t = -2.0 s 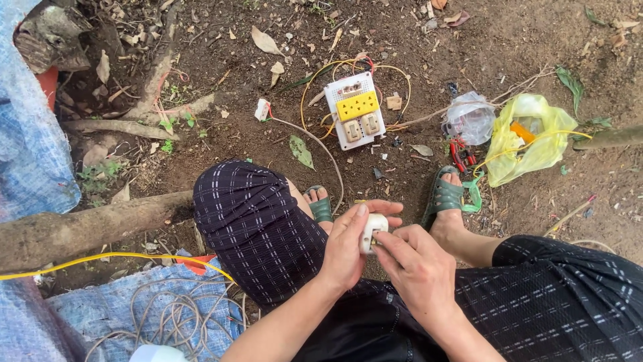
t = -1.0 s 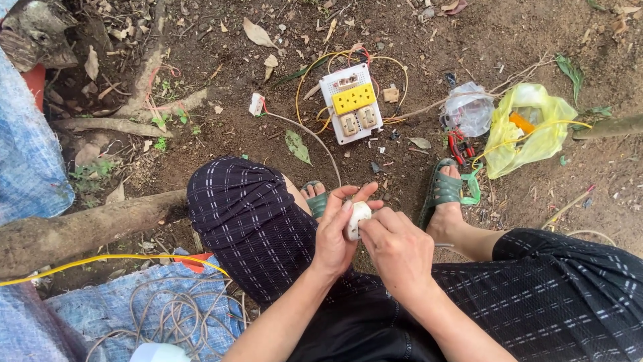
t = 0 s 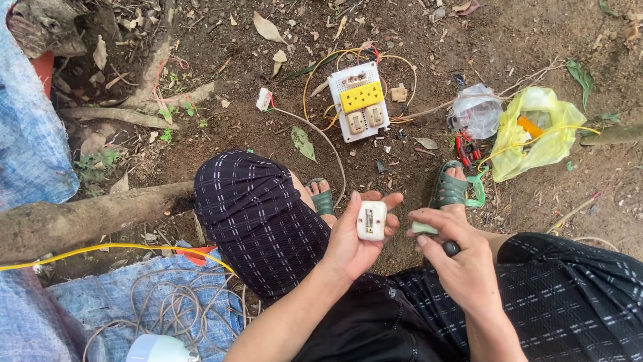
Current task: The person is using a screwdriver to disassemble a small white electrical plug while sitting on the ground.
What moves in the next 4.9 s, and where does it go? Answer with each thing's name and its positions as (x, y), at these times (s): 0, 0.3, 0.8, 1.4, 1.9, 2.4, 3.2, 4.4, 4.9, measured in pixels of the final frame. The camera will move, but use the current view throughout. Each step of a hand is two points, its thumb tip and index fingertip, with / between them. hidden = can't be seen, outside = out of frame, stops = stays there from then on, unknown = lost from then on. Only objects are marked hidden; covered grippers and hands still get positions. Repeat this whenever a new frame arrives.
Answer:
white electrical switch housing: (372, 220) (376, 222) (383, 229) (393, 251) (393, 247) (395, 249) stops
small pale green rocker piece: (424, 228) (421, 228) (421, 230) (420, 221) (412, 215) (415, 217) stops
dark-handled screwdriver: (451, 248) (456, 247) (458, 245) (454, 233) (500, 282) (489, 269) (437, 282) stops
left hand: (354, 194)/(375, 195) (360, 197)/(378, 196) (363, 201)/(386, 202) (391, 229)/(415, 221) (390, 225)/(410, 220) (393, 227)/(413, 222) stops
right hand: (420, 243)/(412, 217) (422, 242)/(420, 221) (422, 242)/(424, 224) (417, 238)/(427, 204) (543, 301)/(531, 270) (486, 290)/(548, 250) (418, 282)/(438, 261) stops

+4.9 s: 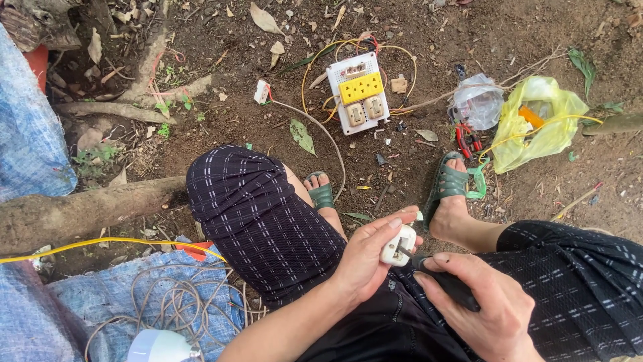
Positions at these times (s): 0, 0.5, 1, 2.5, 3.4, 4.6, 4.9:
small pale green rocker piece: (419, 215) (418, 213) (415, 212) (410, 205) (411, 205) (408, 202) (406, 201)

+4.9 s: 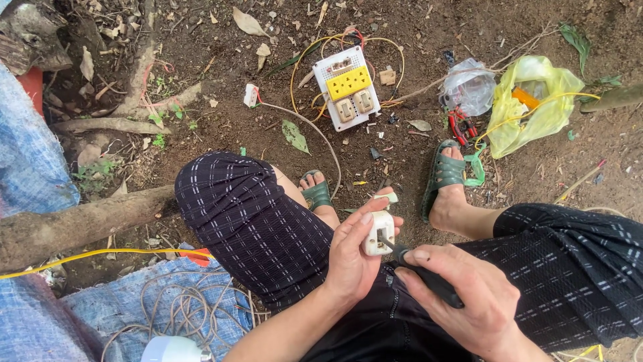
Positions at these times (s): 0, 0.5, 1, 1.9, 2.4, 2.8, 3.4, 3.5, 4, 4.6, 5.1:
dark-handled screwdriver: (424, 271) (419, 269) (421, 270) (425, 270) (422, 272) (422, 271) (429, 276) (427, 276) (425, 274) (438, 280) (423, 287)
right hand: (402, 272)/(422, 254) (398, 269)/(412, 249) (399, 268)/(418, 251) (405, 270)/(422, 249) (402, 267)/(418, 253) (400, 270)/(416, 251) (407, 272)/(427, 258) (403, 271)/(422, 257) (401, 273)/(418, 254) (417, 277)/(439, 264) (399, 283)/(423, 275)

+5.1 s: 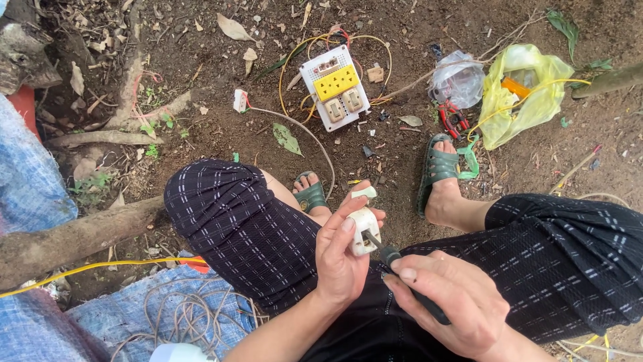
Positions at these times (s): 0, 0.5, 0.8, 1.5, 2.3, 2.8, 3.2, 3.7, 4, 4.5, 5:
dark-handled screwdriver: (411, 283) (419, 281) (481, 278) (428, 291) (392, 291) (399, 291) (400, 291) (399, 291) (397, 291) (410, 294) (400, 292)
left hand: (355, 224)/(368, 200) (348, 220)/(366, 199) (350, 206)/(372, 195) (340, 214)/(357, 196) (345, 219)/(364, 198) (346, 220)/(365, 200) stops
right hand: (388, 280)/(410, 271) (399, 288)/(429, 272) (467, 282)/(532, 268) (415, 299)/(438, 296) (375, 303)/(394, 302) (384, 306)/(404, 307) (384, 304)/(403, 303) (384, 306)/(403, 307) (381, 307)/(400, 305) (396, 308)/(417, 309) (384, 303)/(404, 306)

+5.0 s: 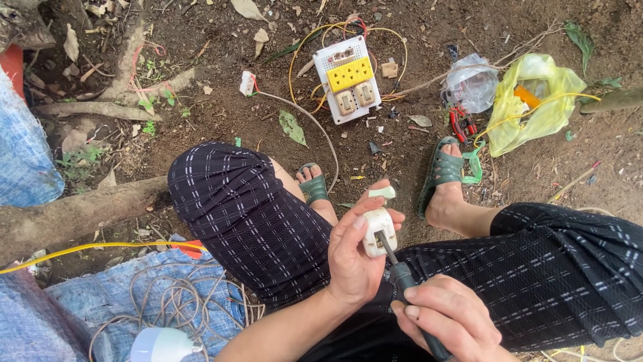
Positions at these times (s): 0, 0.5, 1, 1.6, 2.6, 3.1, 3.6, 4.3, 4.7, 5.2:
right hand: (394, 304)/(416, 308) (405, 303)/(423, 300) (394, 308)/(415, 314) (391, 309)/(412, 310) (397, 311)/(420, 314) (401, 311)/(422, 315) (406, 317)/(428, 322) (399, 309)/(421, 312) (409, 317)/(431, 322) (405, 312)/(427, 316)

